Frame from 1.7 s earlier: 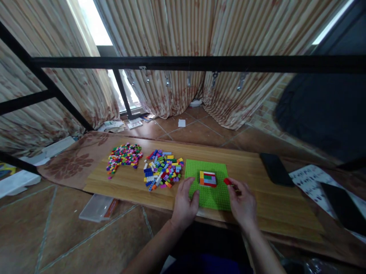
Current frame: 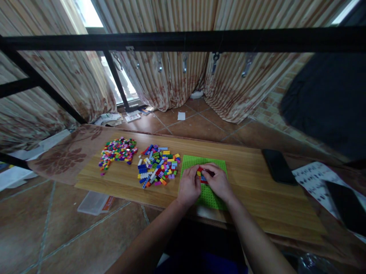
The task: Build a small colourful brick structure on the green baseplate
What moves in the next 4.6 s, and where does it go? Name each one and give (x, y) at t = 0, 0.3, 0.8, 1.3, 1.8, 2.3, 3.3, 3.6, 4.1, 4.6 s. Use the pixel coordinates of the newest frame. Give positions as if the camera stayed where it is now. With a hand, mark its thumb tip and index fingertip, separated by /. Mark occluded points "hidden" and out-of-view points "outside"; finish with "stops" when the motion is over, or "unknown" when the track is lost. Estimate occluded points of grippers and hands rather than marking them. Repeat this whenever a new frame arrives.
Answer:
left hand: (198, 177)/(202, 167) (198, 177)/(202, 167) (194, 168)/(196, 161) (197, 167)/(197, 163) (197, 167)/(197, 163) (197, 167)/(198, 163) (197, 167)/(198, 163) (197, 168)/(198, 163) (198, 172)/(198, 164) (196, 174)/(199, 165)
right hand: (203, 170)/(199, 168) (204, 167)/(200, 165) (202, 167)/(199, 167) (203, 166)/(200, 167) (203, 167)/(200, 167) (203, 167)/(199, 168) (202, 167)/(199, 169) (203, 167)/(200, 169) (217, 165)/(211, 163) (202, 191)/(206, 175)

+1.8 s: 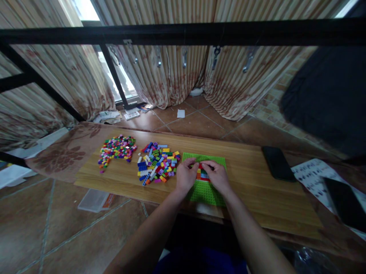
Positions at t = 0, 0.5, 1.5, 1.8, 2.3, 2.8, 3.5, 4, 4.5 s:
left hand: (197, 164)/(197, 160) (197, 164)/(198, 161) (197, 165)/(198, 160) (197, 165)/(198, 161) (198, 169)/(198, 161) (196, 171)/(199, 163) (173, 179)/(175, 170) (157, 154)/(161, 150) (162, 153)/(168, 151)
right hand: (203, 164)/(199, 164) (203, 164)/(199, 165) (202, 165)/(199, 166) (203, 164)/(199, 166) (217, 162)/(211, 161) (202, 188)/(206, 172) (201, 189)/(207, 172) (204, 189)/(210, 173) (205, 188)/(210, 172)

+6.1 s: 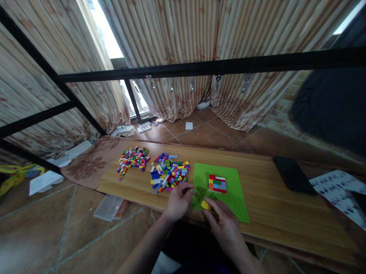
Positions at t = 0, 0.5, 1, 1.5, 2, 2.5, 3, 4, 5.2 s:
yellow brick: (205, 205) (186, 202) (173, 196) (176, 190) stops
dark blue brick: hidden hidden hidden hidden hidden hidden hidden (215, 196) (221, 177)
left hand: (194, 191)/(196, 191) (165, 187)/(166, 184) (149, 185)/(149, 181) (153, 178)/(155, 176) (155, 178)/(157, 173) (156, 177)/(157, 176) (155, 178)/(156, 175) (195, 201)/(198, 193) (216, 176)/(217, 170)
right hand: (208, 211)/(203, 200) (190, 207)/(184, 199) (175, 199)/(170, 194) (178, 193)/(174, 189) (183, 197)/(179, 192) (186, 199)/(181, 194) (188, 200)/(182, 196) (217, 200)/(213, 192) (221, 179)/(220, 168)

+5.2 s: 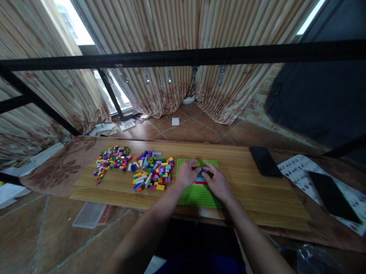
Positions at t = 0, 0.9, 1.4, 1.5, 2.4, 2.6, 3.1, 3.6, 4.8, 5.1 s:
left hand: (199, 170)/(199, 164) (198, 168)/(198, 162) (172, 199)/(173, 191) (167, 204)/(169, 196) (160, 206)/(165, 200) stops
right hand: (203, 172)/(202, 162) (206, 166)/(203, 163) (210, 169)/(207, 165) (210, 170)/(207, 166) (170, 185)/(167, 183) (167, 182)/(166, 180) (171, 183)/(167, 179) (171, 183)/(170, 181) (153, 183)/(152, 183) (152, 180)/(151, 182)

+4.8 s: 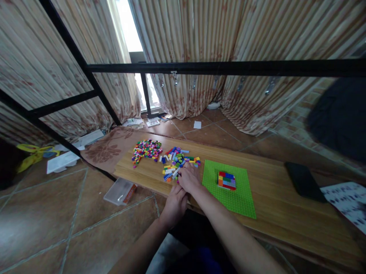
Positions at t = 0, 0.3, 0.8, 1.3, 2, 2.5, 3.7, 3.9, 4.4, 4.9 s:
small green brick: hidden hidden hidden hidden hidden hidden (243, 179) (238, 176) (236, 175) (235, 175)
left hand: (188, 195)/(194, 190) (187, 196)/(193, 192) (188, 195)/(193, 192) (188, 195)/(193, 192) (173, 184)/(175, 179) (172, 182)/(176, 175) (202, 186)/(206, 179) (215, 182)/(217, 172) (218, 183)/(221, 174) (218, 184)/(221, 174)
right hand: (181, 175)/(179, 176) (181, 173)/(179, 174) (199, 177)/(194, 176) (198, 182)/(193, 178) (195, 182)/(190, 180) (177, 179)/(176, 180) (245, 182)/(241, 178) (239, 177)/(236, 174) (237, 176)/(233, 174) (236, 176)/(232, 175)

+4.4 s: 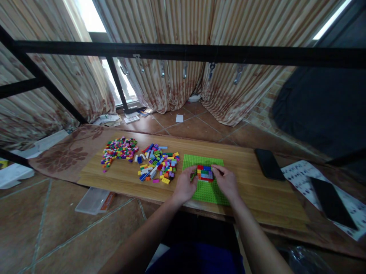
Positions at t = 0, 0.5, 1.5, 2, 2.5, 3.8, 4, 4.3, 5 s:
long light blue brick: (153, 173) (153, 173) (153, 173) (153, 173) (153, 173) (162, 174) (194, 185) (207, 190) (215, 177)
left hand: (196, 177)/(198, 168) (197, 179)/(199, 168) (196, 181)/(198, 168) (191, 183)/(191, 170) (147, 187)/(149, 180) (157, 179)/(158, 176) (189, 186)/(190, 188) (203, 184)/(203, 191) (201, 172)/(205, 166)
right hand: (213, 168)/(210, 167) (212, 168)/(210, 167) (217, 178)/(215, 173) (216, 185)/(214, 179) (212, 193)/(210, 188) (217, 191)/(214, 186) (212, 193)/(210, 184) (212, 195)/(208, 189) (216, 181)/(217, 185)

